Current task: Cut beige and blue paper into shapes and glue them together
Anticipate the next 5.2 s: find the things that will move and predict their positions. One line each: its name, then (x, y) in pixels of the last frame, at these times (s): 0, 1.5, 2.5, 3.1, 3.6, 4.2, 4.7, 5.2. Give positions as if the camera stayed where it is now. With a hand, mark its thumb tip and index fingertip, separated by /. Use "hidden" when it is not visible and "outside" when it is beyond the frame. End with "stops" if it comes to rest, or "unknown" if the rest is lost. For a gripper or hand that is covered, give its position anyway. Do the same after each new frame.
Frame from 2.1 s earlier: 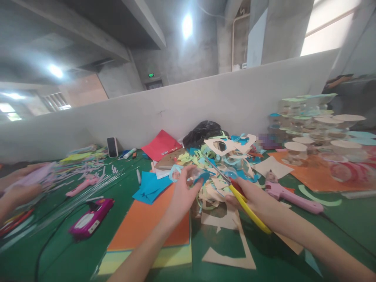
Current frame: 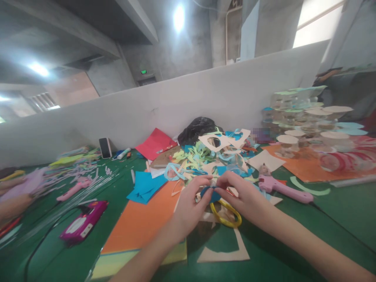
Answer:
blue paper circle: (210, 193) (213, 192) (210, 181) (212, 180) (215, 175) (221, 166) (208, 192) (200, 221)
left hand: (211, 189)/(213, 188) (207, 183)/(210, 187) (202, 178)/(201, 186) (203, 179)/(202, 188) (214, 187)/(210, 188) (205, 182)/(204, 190) (189, 171)/(187, 184) (192, 172)/(189, 178)
right hand: (218, 187)/(221, 192) (217, 185)/(222, 189) (217, 182)/(227, 192) (217, 184)/(228, 191) (218, 178)/(229, 187) (225, 169)/(234, 180) (218, 197)/(225, 205) (212, 220)/(213, 228)

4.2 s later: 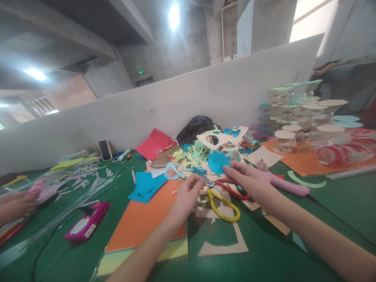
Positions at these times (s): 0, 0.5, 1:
blue paper circle: (219, 163) (206, 189) (200, 217)
left hand: (204, 179)/(203, 187) (188, 169)/(187, 182) (191, 170)/(188, 176)
right hand: (222, 166)/(231, 176) (216, 193)/(223, 200) (211, 216)/(212, 223)

